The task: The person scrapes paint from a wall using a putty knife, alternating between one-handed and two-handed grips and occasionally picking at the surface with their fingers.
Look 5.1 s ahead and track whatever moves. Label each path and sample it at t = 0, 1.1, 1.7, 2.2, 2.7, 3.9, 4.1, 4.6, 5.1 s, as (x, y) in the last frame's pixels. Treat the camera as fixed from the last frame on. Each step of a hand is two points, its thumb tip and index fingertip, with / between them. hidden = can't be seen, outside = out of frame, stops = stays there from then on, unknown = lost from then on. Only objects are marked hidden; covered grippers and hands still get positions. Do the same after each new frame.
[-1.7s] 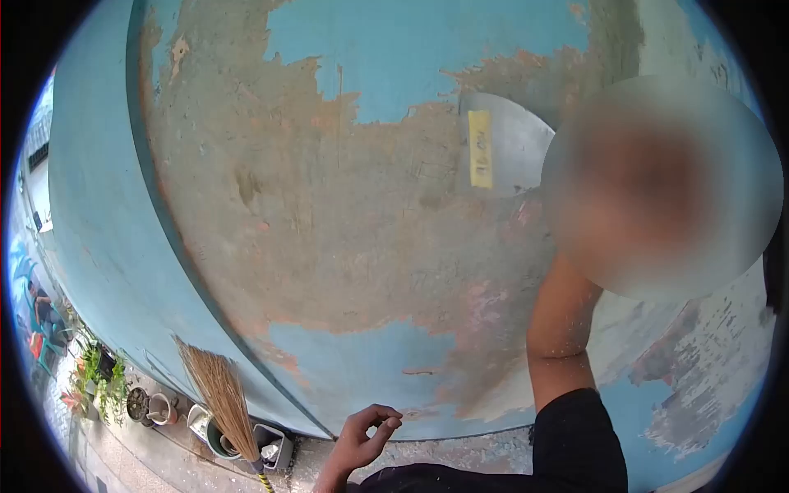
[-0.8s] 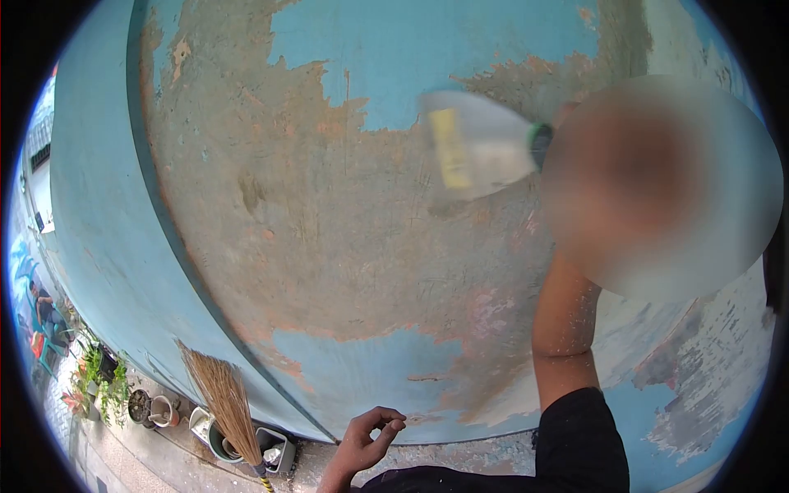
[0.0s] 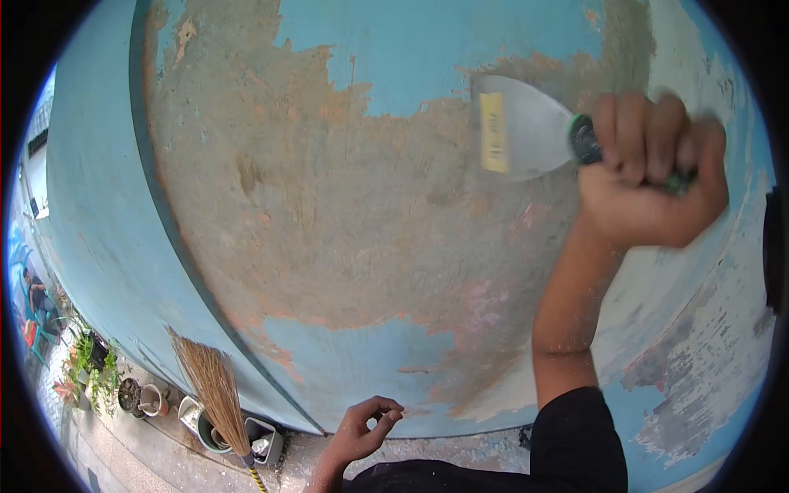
putty knife with green and black handle: (565, 137) (601, 142) (563, 127) (617, 144) (443, 412) (277, 462) (221, 411) hidden (175, 80)
left hand: (396, 415)/(398, 412) (393, 421)/(393, 417) (401, 418)/(402, 414) (400, 417)/(401, 414) (420, 429)/(392, 386) (294, 474)/(293, 457) (220, 382)/(224, 395) unknown
right hand: (709, 143)/(686, 174) (725, 159)/(708, 187) (722, 152)/(701, 178) (751, 198)/(727, 209) (467, 375)/(465, 389) (268, 470)/(281, 445) (293, 473)/(301, 453) (360, 466)/(356, 466) (440, 422)/(430, 424)

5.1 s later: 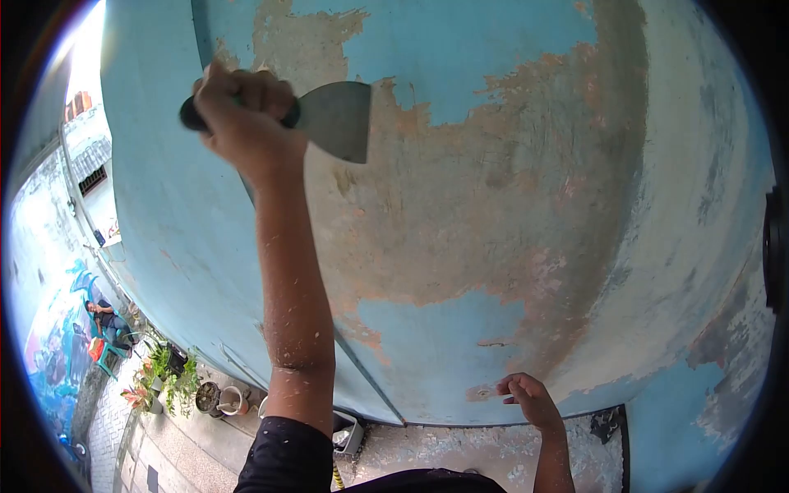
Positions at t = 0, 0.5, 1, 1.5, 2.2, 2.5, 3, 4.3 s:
putty knife with green and black handle: (303, 117) (290, 115) (310, 120) (326, 120) (316, 114) (305, 117) (294, 117) (340, 120)
left hand: (220, 69)/(235, 98) (181, 92)/(207, 114) (225, 78)/(239, 107) (235, 78)/(249, 116) (233, 87)/(249, 107) (219, 93)/(237, 117) (219, 100)/(235, 123) (260, 82)/(273, 114)
right hand: (512, 381)/(504, 386) (528, 391)/(516, 399) (545, 385)/(534, 393) (547, 381)/(536, 390) (573, 272)/(551, 266) (575, 260)/(554, 259) stops

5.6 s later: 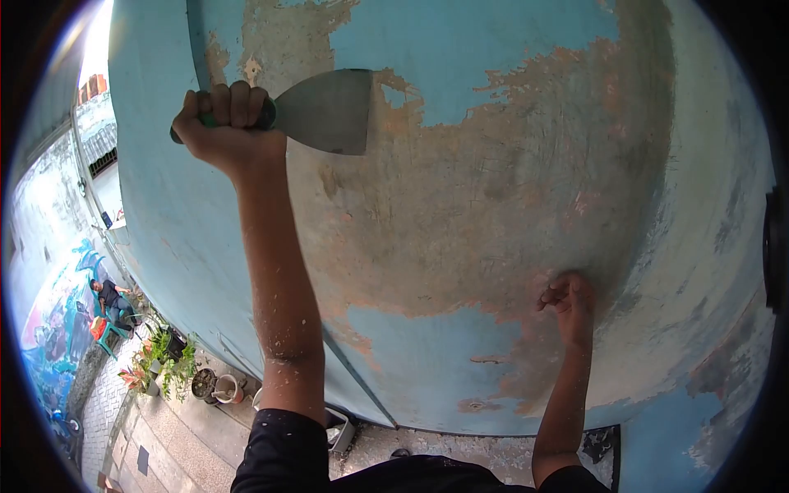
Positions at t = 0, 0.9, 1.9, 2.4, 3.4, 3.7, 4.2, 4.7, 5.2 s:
putty knife with green and black handle: (281, 113) (314, 114) (389, 132) (329, 108) (404, 110) (306, 68) (401, 95) (329, 96) (450, 313)
left hand: (189, 94)/(207, 115) (212, 92)/(230, 121) (302, 79)/(319, 108) (217, 69)/(234, 106) (321, 46)/(334, 76) (203, 46)/(219, 76) (282, 39)/(307, 60) (223, 48)/(238, 89) (524, 353)/(550, 313)
right hand: (577, 282)/(556, 287) (577, 283)/(556, 288) (577, 283)/(556, 289) (575, 283)/(555, 289) (575, 284)/(554, 291) (576, 281)/(556, 290) (574, 283)/(553, 288) (572, 278)/(552, 286) (546, 339)/(554, 277)

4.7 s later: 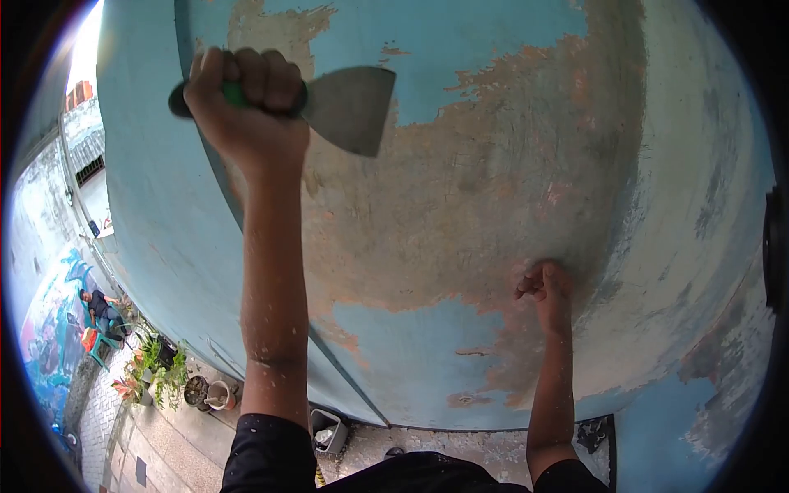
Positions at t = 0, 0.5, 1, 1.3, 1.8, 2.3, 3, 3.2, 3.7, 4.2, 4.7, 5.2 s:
putty knife with green and black handle: (308, 101) (427, 300) (409, 83) (421, 70) (464, 45) (503, 40) (425, 72) (472, 48) (502, 33) (471, 32) (414, 57) (413, 64)
left hand: (213, 59)/(226, 96) (502, 338)/(523, 297) (386, 382)/(389, 374) (353, 373)/(359, 367) (351, 381)/(358, 376) (339, 384)/(346, 379) (341, 393)/(349, 387) (337, 391)/(345, 385) (332, 387)/(340, 382) (333, 383)/(339, 377) (328, 384)/(335, 377) (325, 389)/(333, 382)
right hand: (549, 266)/(530, 275) (519, 319)/(525, 261) outside/(511, 26) outside outside outside outside/(478, 3) outside outside outside outside outside

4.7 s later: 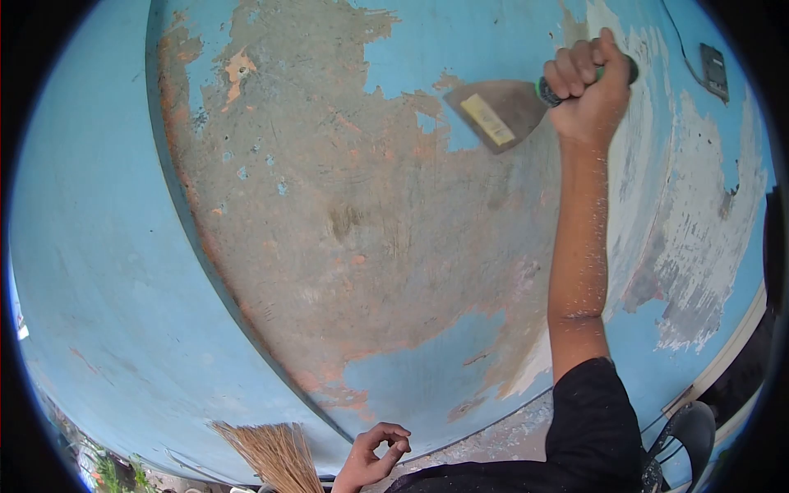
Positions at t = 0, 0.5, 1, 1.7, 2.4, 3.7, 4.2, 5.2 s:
putty knife with green and black handle: (534, 96) (517, 99) (576, 95) (524, 113) (522, 108) (564, 99) (563, 88) (522, 108)
left hand: (406, 442)/(405, 433) (409, 449)/(408, 439) (424, 451)/(424, 441) (431, 458)/(432, 445) (416, 456)/(416, 443) (415, 449)/(418, 437) (441, 435)/(440, 422) (469, 421)/(467, 406)
right hand: (605, 38)/(601, 67) (586, 32)/(582, 61) (634, 59)/(626, 83) (607, 59)/(598, 86) (600, 62)/(592, 86) (606, 49)/(599, 82) (629, 43)/(619, 71) (621, 40)/(616, 73)

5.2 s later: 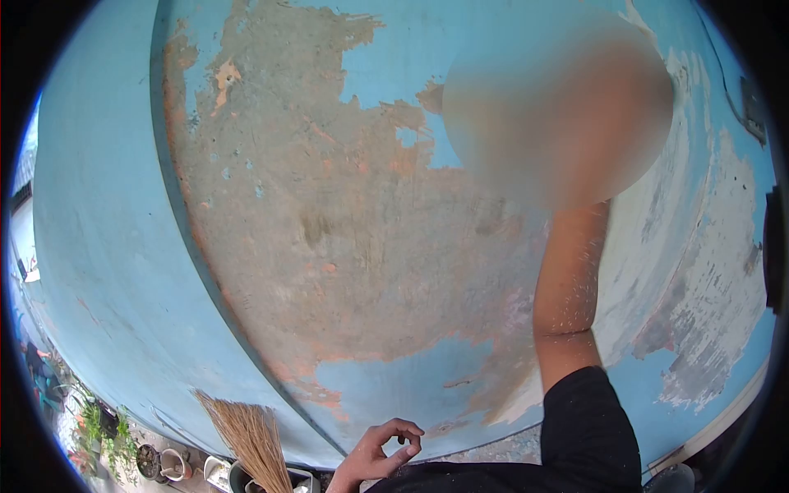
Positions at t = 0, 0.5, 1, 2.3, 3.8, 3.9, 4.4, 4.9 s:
putty knife with green and black handle: (499, 123) (468, 137) (473, 146) (518, 141) (466, 171) (540, 145) (526, 156) (518, 170)
left hand: (415, 447)/(418, 432) (409, 456)/(413, 441) (405, 456)/(407, 442) (407, 447)/(409, 430) (400, 455)/(402, 439) (399, 453)/(401, 438) (408, 457)/(410, 439) (414, 461)/(416, 443)
right hand: (629, 37)/(625, 81) (578, 29)/(576, 75) (569, 34)/(563, 90) (612, 58)/(610, 122) (564, 81)/(534, 144) (677, 103)/(640, 149) (653, 106)/(620, 166) (643, 123)/(606, 176)

